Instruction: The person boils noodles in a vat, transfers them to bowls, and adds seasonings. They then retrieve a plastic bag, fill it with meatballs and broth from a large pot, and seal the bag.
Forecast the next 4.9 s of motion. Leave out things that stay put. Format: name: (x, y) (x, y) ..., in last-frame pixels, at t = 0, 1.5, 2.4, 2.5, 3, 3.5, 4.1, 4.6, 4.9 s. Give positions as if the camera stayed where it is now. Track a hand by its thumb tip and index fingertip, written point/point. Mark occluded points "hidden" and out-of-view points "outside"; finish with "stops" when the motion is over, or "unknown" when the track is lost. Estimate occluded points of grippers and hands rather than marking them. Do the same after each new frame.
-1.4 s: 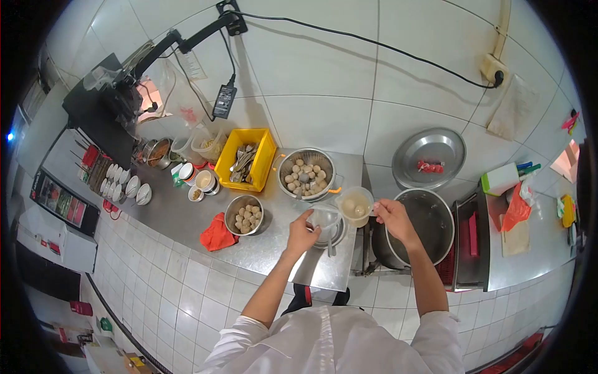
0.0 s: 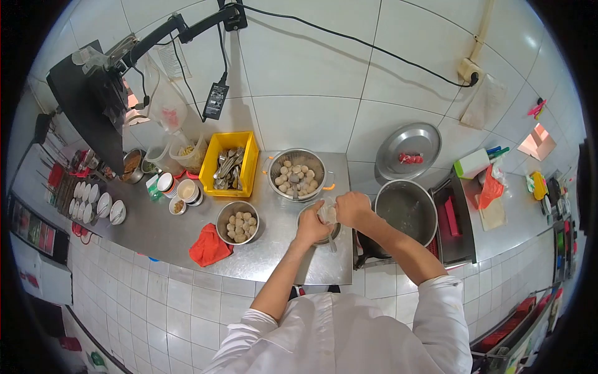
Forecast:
clear plastic measuring jug: (333, 209) (334, 214) (339, 199) (339, 210) (420, 216) (391, 209) (392, 220) (413, 206) (424, 198)
clear plastic bag: (327, 221) (322, 227) (316, 221) (315, 218) (312, 218) (319, 213) (318, 214) (314, 217) (314, 218)
left hand: (330, 223)/(322, 199) (322, 227)/(316, 201) (309, 215)/(308, 192) (306, 218)/(306, 193) (300, 226)/(300, 202) (308, 223)/(300, 200) (304, 218)/(295, 199) (299, 224)/(291, 205) (301, 225)/(291, 206)
right hand: (338, 205)/(343, 206) (344, 208)/(348, 208) (323, 199)/(326, 196) (339, 197)/(343, 197) (419, 219)/(420, 222) (389, 221)/(389, 220) (399, 221)/(399, 222) (409, 215)/(409, 215) (418, 210)/(419, 209)

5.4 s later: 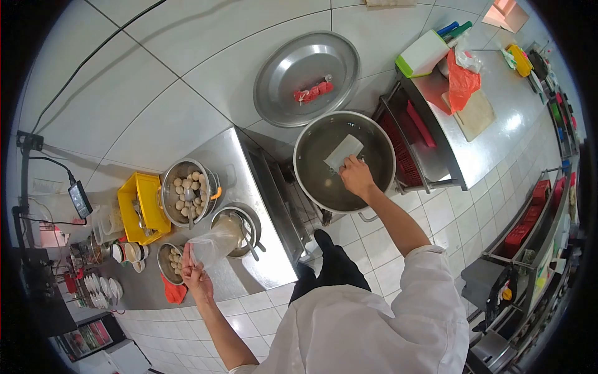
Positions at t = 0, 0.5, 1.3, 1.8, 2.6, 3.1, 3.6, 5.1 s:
clear plastic measuring jug: (344, 152) (338, 166) (250, 205) (197, 232) (183, 255) (189, 257) (165, 253) (157, 220)
clear plastic bag: (215, 241) (216, 241) (216, 244) (216, 247) (211, 252) (212, 255) (210, 254) (180, 269)
left hand: (201, 262)/(187, 243) (201, 265)/(188, 244) (212, 254)/(195, 228) (204, 241)/(194, 217) (197, 251)/(186, 227) (202, 255)/(190, 231) (193, 249)/(185, 227) (154, 275)/(155, 242)
right hand: (346, 173)/(345, 170) (340, 183)/(340, 180) (282, 184)/(288, 185) (198, 234)/(204, 225) (200, 237)/(205, 231) (216, 238)/(218, 233) (203, 254)/(196, 252) (179, 257)/(166, 246)

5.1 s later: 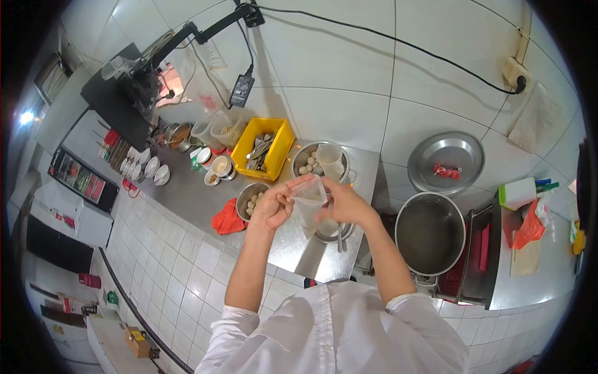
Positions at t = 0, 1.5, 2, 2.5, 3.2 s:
clear plastic measuring jug: (331, 161) (322, 211) (318, 214) stops
clear plastic bag: (310, 204) (173, 264) (149, 272) (133, 237) hidden
left hand: (287, 190)/(307, 172) (157, 258)/(162, 259) (137, 271)/(140, 269) (130, 234)/(131, 232) (114, 152)/(116, 152)
right hand: (321, 196)/(316, 182) (337, 208)/(347, 200) (227, 218)/(233, 210) (127, 227)/(132, 229) (118, 148)/(120, 151)

